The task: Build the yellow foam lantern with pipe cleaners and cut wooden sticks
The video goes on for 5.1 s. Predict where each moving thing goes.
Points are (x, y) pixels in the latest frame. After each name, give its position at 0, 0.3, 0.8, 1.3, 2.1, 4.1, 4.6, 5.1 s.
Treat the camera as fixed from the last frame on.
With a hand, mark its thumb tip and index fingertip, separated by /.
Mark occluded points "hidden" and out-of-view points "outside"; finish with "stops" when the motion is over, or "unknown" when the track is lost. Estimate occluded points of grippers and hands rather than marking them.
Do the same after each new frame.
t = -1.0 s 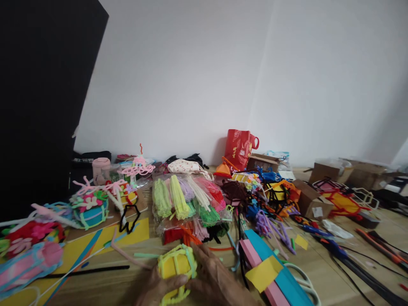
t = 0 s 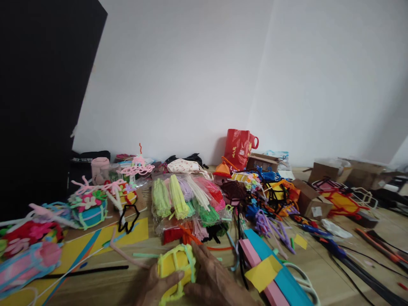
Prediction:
yellow foam lantern with green pipe cleaners: (176, 271) (177, 268) (178, 267) (181, 264) (178, 257) stops
blue hot glue gun: (331, 246) (331, 246) (331, 246) (331, 246) (331, 246) (317, 238) (295, 226) (265, 211)
stack of blue and pink foam strips: (271, 269) (271, 269) (271, 269) (271, 269) (254, 281) (265, 260) stops
left hand: (183, 270)/(181, 256) (185, 267)/(183, 256) (188, 267)/(184, 257) (189, 268)/(183, 264) (185, 258)/(181, 255) (182, 258)/(177, 259) (181, 258)/(178, 255) (182, 259)/(179, 253)
right hand: (193, 295)/(190, 243) (191, 305)/(189, 242) (196, 287)/(192, 239) (211, 283)/(204, 250) (257, 298)/(233, 264) (326, 226)/(330, 222) unknown

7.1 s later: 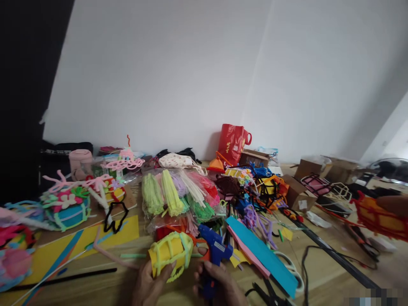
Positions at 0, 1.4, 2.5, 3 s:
blue hot glue gun: (214, 247) (291, 217) hidden (230, 281)
right hand: (207, 264)/(202, 261) (280, 222)/(276, 220) unknown

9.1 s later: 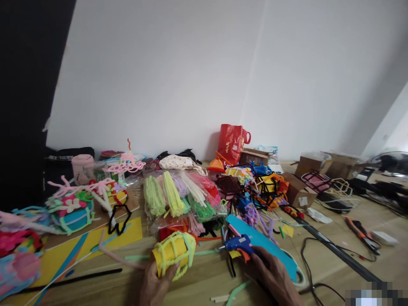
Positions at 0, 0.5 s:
blue hot glue gun: (240, 245) (247, 233)
right hand: (252, 255)/(249, 249) (260, 245)/(257, 239)

